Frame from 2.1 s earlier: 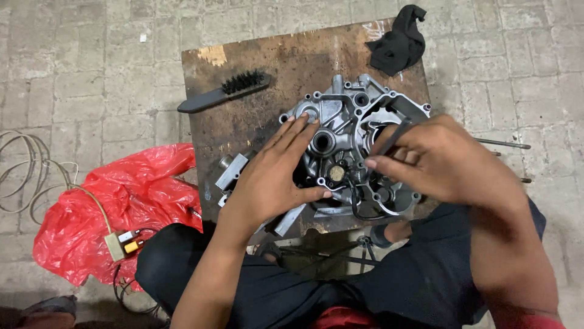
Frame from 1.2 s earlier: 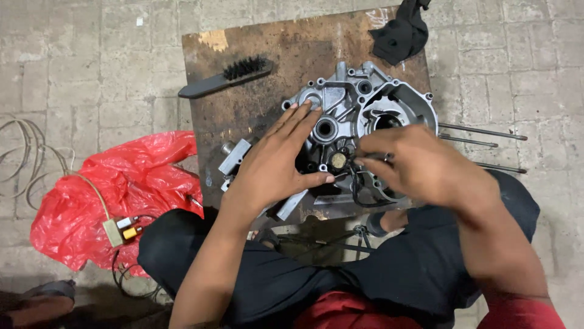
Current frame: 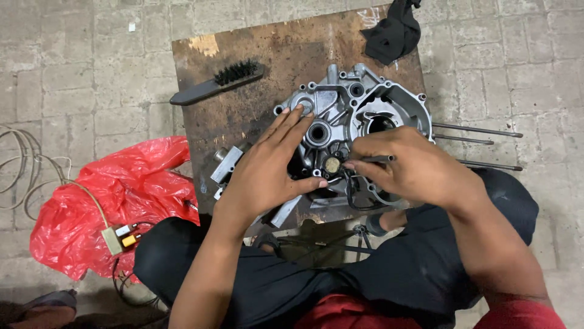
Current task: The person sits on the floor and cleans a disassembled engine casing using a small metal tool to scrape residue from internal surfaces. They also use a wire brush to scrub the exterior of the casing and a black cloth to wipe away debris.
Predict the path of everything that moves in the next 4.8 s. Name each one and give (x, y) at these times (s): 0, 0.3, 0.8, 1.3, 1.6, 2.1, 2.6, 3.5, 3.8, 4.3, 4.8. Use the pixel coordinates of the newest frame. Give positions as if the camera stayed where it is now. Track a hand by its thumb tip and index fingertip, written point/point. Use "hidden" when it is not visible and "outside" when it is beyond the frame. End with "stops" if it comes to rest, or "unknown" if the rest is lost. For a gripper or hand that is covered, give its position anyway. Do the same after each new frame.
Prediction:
thin dark metal scraping tool: (374, 159) (373, 159) (348, 156) (361, 148) (450, 115) (420, 172) (421, 166) (410, 185) (407, 187) (409, 178) (422, 177)
silver engine casing with long studs: (352, 133) (353, 135) (352, 133) (354, 131) (353, 133) (368, 130) (366, 130) stops
left hand: (320, 186)/(309, 115) (320, 188)/(311, 117) (321, 187)/(309, 117) (323, 185)/(310, 116) (324, 182)/(312, 123) (363, 196)/(355, 174) (352, 189)/(356, 167) (345, 190)/(354, 169) (345, 187)/(354, 168) (347, 188)/(355, 168) (342, 188)/(353, 170)
right hand: (353, 169)/(363, 165) (357, 168)/(372, 167) (343, 157)/(355, 152) (339, 158)/(356, 161) (398, 128)/(415, 136) (400, 177)/(415, 174) (399, 172)/(398, 170) (390, 184)/(403, 201) (387, 186)/(399, 203) (394, 171)/(407, 185) (400, 176)/(404, 189)

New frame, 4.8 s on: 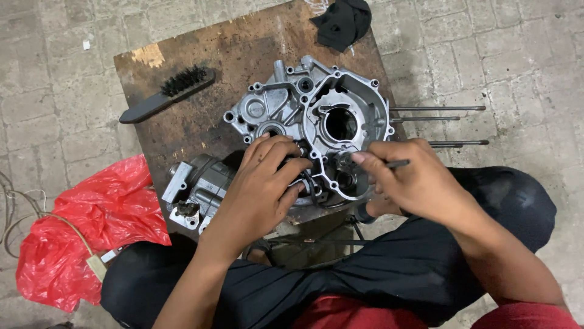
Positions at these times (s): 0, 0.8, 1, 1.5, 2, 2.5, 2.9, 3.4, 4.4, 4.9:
thin dark metal scraping tool: (381, 164) (378, 171) (363, 180) (370, 174) (371, 170) (383, 170) (399, 156) (354, 177) (370, 192) (355, 193)
left hand: (299, 187)/(306, 167) (296, 186)/(304, 165) (297, 186)/(305, 164) (298, 185)/(305, 165) (293, 188)/(303, 170) (293, 189)/(292, 185) (288, 193)/(291, 189) (291, 193)/(294, 187) (291, 188)/(289, 180) (276, 173)/(267, 170)
right hand: (359, 166)/(365, 179) (351, 172)/(364, 182) (336, 181)/(354, 188) (351, 182)/(361, 179) (344, 173)/(364, 182) (360, 181)/(356, 178) (383, 170)/(383, 159) (351, 177)/(357, 182) (357, 192)/(362, 189) (341, 198)/(348, 193)

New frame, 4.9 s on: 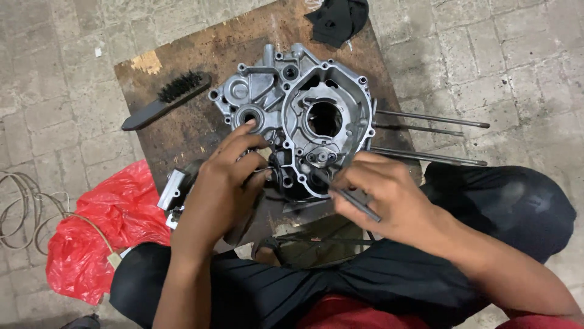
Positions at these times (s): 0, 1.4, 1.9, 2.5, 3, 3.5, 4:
thin dark metal scraping tool: (347, 195) (336, 191) (338, 191) (334, 196) (339, 188) (334, 193) (347, 189)
right hand: (332, 200)/(339, 195) (322, 187)/(325, 186) (329, 195)/(333, 192) (325, 192)/(328, 191) (324, 186)/(329, 186) (321, 189)/(330, 189) (333, 196)/(333, 189)

